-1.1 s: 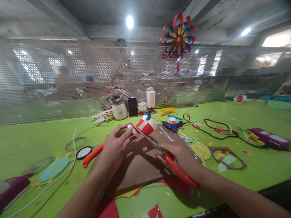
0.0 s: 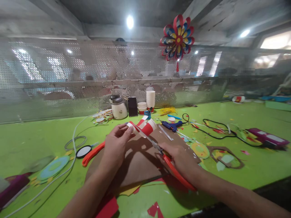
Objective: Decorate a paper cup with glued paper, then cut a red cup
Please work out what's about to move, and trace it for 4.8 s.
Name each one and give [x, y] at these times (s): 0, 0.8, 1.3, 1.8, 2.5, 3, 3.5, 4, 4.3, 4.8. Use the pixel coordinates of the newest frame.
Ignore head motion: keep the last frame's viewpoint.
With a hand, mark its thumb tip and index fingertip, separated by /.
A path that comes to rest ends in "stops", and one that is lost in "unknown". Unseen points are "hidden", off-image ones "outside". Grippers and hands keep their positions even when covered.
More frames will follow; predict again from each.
red and white paper cup body: [147, 127] [148, 125] [149, 125] [149, 127] [148, 125] [151, 127] [150, 128] [150, 129] stops
right hand: [161, 155]/[155, 153] [164, 154]/[157, 151] [163, 154]/[157, 152] [164, 153]/[157, 152] [165, 153]/[158, 151] [168, 154]/[158, 149] [160, 154]/[152, 149] stops

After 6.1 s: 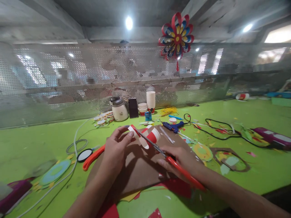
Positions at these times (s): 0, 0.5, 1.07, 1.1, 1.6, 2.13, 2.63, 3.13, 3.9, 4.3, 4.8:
right hand: [159, 162]/[154, 160] [158, 160]/[153, 156] [160, 160]/[153, 154] [160, 160]/[153, 153] [159, 158]/[152, 152] [161, 158]/[153, 154] [163, 157]/[153, 152] [163, 157]/[154, 152] [163, 157]/[153, 152] [165, 159]/[156, 155] [163, 157]/[153, 151]

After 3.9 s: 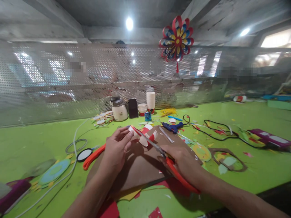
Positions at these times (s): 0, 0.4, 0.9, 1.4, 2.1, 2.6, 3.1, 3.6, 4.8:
red and white paper cup body: [148, 134] [148, 134] [149, 135] [148, 134] [147, 133] [147, 133] [145, 132] stops
right hand: [163, 157]/[154, 152] [165, 158]/[156, 155] [163, 157]/[154, 151] [162, 157]/[154, 152] [162, 158]/[154, 153] [163, 157]/[155, 155] [163, 158]/[156, 157] stops

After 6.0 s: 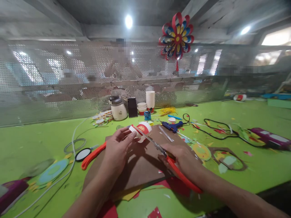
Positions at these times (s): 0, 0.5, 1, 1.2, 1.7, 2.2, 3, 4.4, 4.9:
red and white paper cup body: [144, 130] [145, 130] [151, 135] [152, 135] [155, 135] [155, 135] [164, 112] stops
right hand: [163, 155]/[159, 159] [165, 156]/[157, 158] [164, 157]/[155, 155] [165, 157]/[155, 153] [166, 157]/[158, 155] [164, 156]/[157, 152] [165, 157]/[161, 159] [165, 158]/[157, 151] [164, 159]/[158, 155]

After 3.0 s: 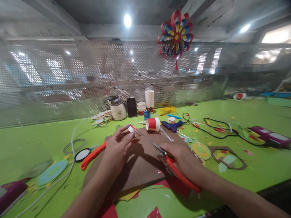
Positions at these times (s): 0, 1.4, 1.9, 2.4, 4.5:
right hand: [164, 156]/[160, 159] [165, 158]/[156, 151] [163, 159]/[157, 155] unknown

